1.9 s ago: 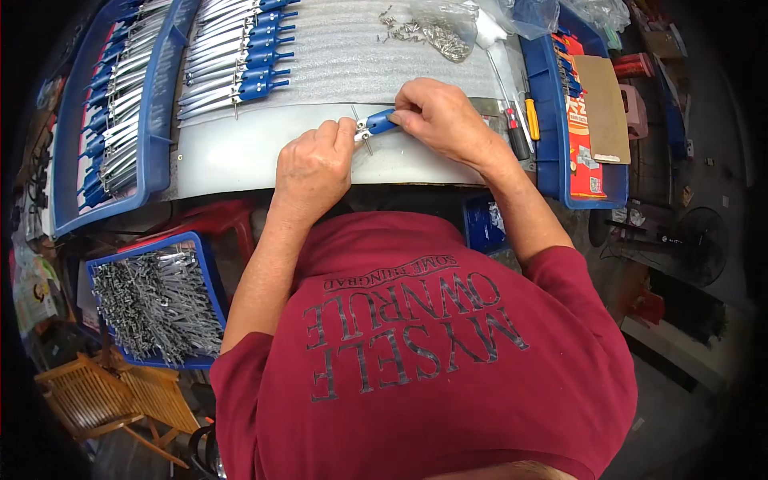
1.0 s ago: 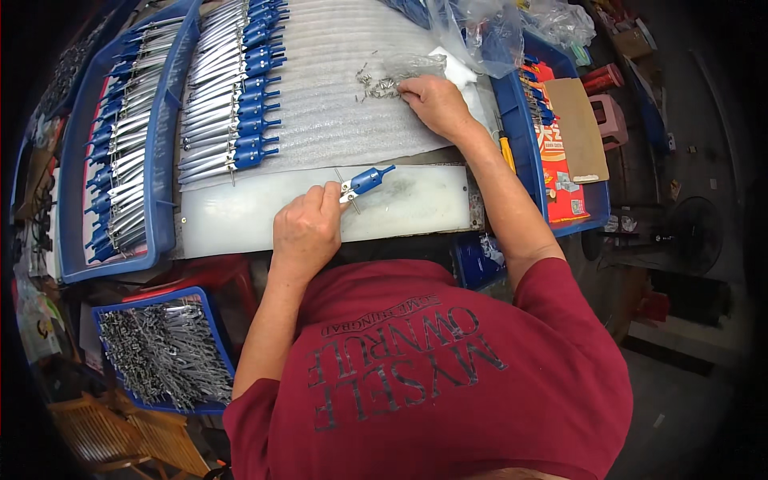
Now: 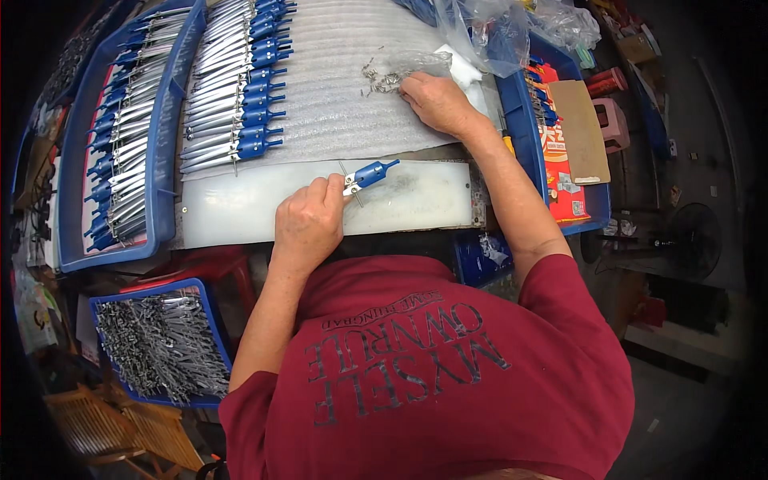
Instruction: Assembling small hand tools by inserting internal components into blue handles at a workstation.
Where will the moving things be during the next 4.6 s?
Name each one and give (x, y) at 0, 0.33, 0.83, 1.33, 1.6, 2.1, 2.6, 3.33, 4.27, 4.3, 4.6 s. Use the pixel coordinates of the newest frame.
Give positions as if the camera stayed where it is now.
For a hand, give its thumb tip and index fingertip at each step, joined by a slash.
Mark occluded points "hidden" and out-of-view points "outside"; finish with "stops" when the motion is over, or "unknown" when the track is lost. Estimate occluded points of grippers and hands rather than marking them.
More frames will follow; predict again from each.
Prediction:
right hand: (408, 94)/(409, 92) (407, 96)/(410, 93) (389, 167)/(391, 162) (389, 168)/(394, 167) (389, 167)/(392, 163) (385, 168)/(389, 162) stops

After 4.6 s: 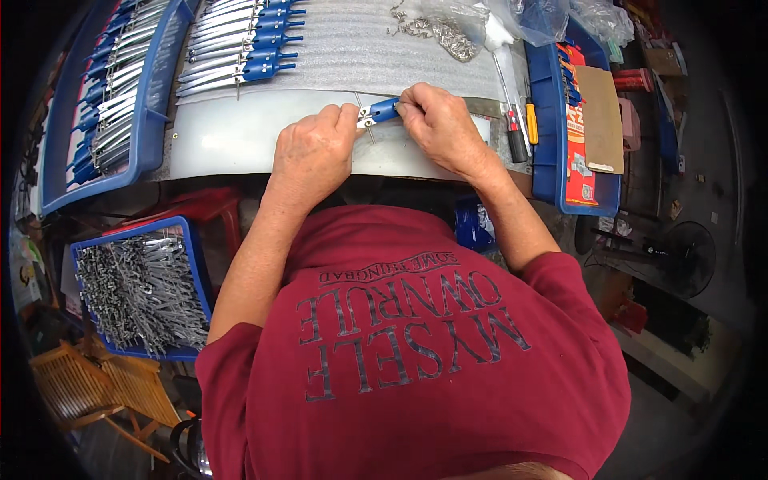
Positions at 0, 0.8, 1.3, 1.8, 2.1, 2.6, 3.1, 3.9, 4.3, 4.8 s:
metal drawing compass with blue handle: (366, 116) (367, 116) (366, 116) (368, 118) (373, 122) (369, 116) (368, 123) (250, 2) (255, 2) (256, 1)
left hand: (355, 132)/(349, 117) (355, 131)/(349, 116) (356, 130)/(348, 119) (359, 135)/(350, 122) (362, 137)/(355, 123) (359, 133)/(353, 119) (354, 141)/(350, 126) (247, 13)/outside stops
right hand: (400, 109)/(405, 108) (401, 110)/(406, 105) (407, 96)/(409, 87) (396, 105)/(394, 104) (400, 107)/(398, 112) (408, 95)/(399, 105) (401, 111)/(400, 101) (406, 116)/(404, 104) stops

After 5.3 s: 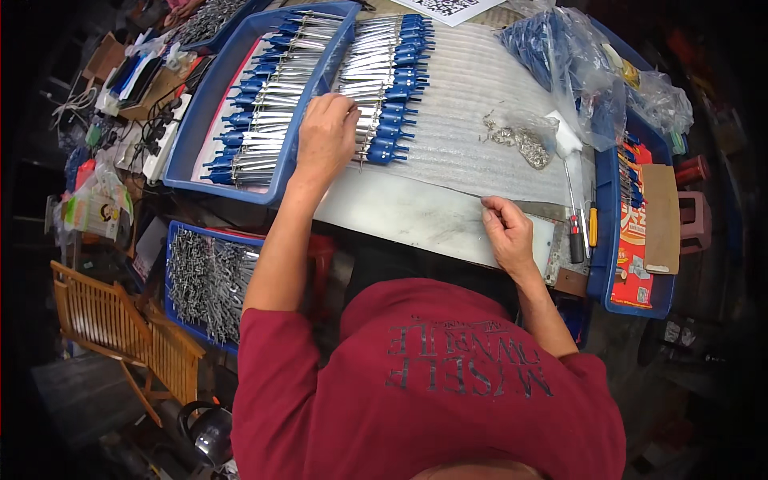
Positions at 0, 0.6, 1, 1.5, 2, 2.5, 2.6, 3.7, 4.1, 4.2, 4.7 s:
bare metal compass legs with cross screw: hidden hidden hidden hidden hidden hidden hidden (221, 269) (225, 270) (221, 271) (198, 275)
left hand: (354, 113)/(351, 108) (210, 176)/(202, 170) (199, 193)/(189, 185) (202, 255)/(195, 251) (234, 257)/(229, 248) (229, 255)/(231, 248) (226, 254)/(227, 247) (221, 264)/(217, 259) (230, 271)/(226, 264) (225, 272)/(221, 266) (199, 270)/(196, 265)

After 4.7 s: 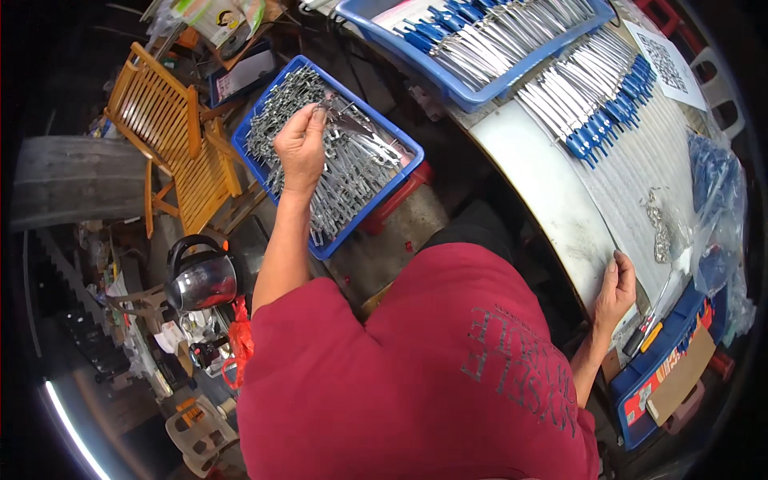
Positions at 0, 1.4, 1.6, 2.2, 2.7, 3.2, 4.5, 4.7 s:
bare metal compass legs with cross screw: (317, 115) (583, 242) (580, 239) (581, 248) (579, 247) (578, 248) (576, 253) (576, 254)
left hand: (322, 110)/(321, 103) (586, 236)/(593, 227) (589, 235)/(594, 219) (590, 240)/(595, 232) (588, 235)/(593, 228) (587, 236)/(589, 230) (583, 242)/(587, 237) (583, 244)/(587, 239)
right hand: (612, 265)/(616, 254) (588, 255)/(559, 249) (587, 253)/(575, 240) (593, 247)/(587, 236) (593, 245)/(587, 237) (593, 244)/(586, 238) (586, 250)/(583, 245) (587, 251)/(583, 247)

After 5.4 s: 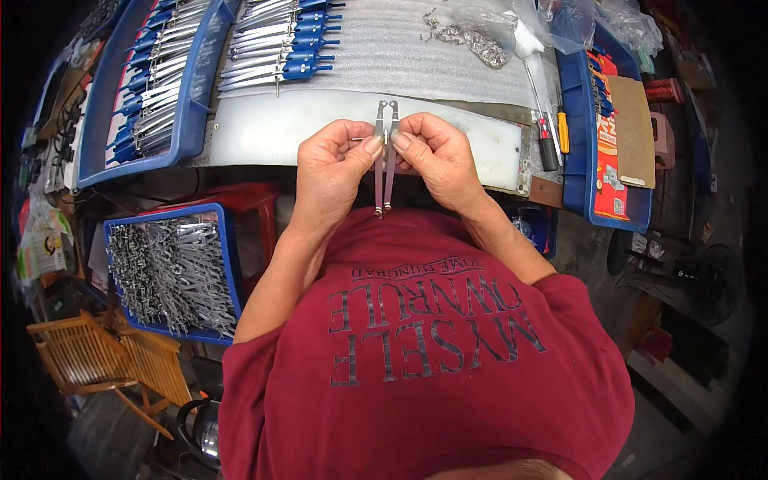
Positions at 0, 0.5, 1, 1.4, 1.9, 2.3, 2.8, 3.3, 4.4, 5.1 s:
bare metal compass legs with cross screw: (385, 156) (387, 158) (386, 152) (388, 158) (391, 160) (400, 150) stops
left hand: (377, 140)/(380, 133) (382, 141)/(384, 137) (380, 134)/(382, 128) (383, 140)/(387, 133) (389, 145)/(392, 136) (397, 163)/(395, 147) (397, 176)/(399, 172) (399, 179)/(402, 175) (402, 176)/(403, 168) (400, 178)/(403, 174)
right hand: (397, 136)/(391, 140) (395, 138)/(391, 143) (398, 129)/(389, 133) (400, 122)/(394, 119) (406, 116)/(402, 120) (421, 103)/(414, 105) (425, 104)/(417, 107) (424, 100)/(416, 103) (421, 98)/(409, 94) (422, 100)/(415, 93)

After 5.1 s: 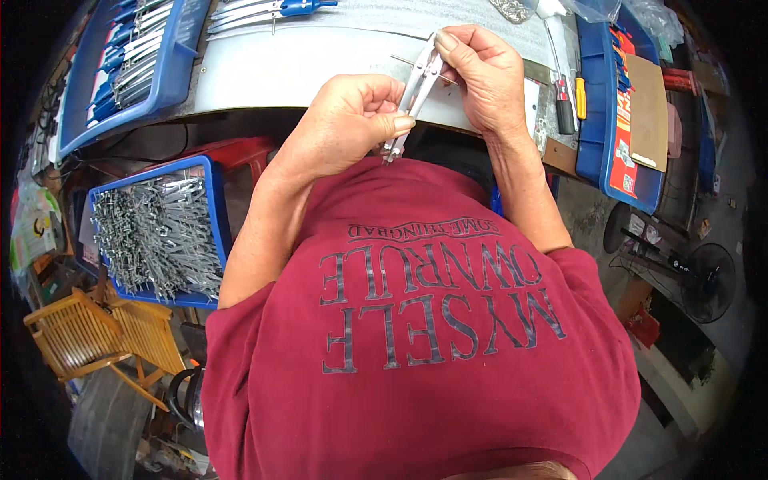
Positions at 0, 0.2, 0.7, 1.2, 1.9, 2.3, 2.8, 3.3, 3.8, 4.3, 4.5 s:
bare metal compass legs with cross screw: (414, 95) (415, 95) (415, 93) (415, 88) (416, 90) (419, 95) (397, 74) (396, 82) (399, 83) stops
left hand: (410, 122)/(413, 119) (409, 124)/(411, 121) (412, 120)/(418, 109) (408, 121)/(412, 107) (408, 122)/(413, 107) (422, 84)/(437, 96) (398, 92)/(402, 64) (401, 99)/(402, 68) (401, 97)/(403, 72) (402, 102)/(405, 74) (403, 103)/(407, 75)
right hand: (439, 41)/(431, 34) (438, 40)/(432, 34) (443, 36)/(436, 37) (459, 32)/(437, 42) (456, 38)/(439, 46) (455, 41)/(447, 47) (459, 62)/(441, 57) (450, 67)/(442, 77) (470, 59)/(448, 75) (469, 63)/(449, 79) (463, 67)/(447, 82)

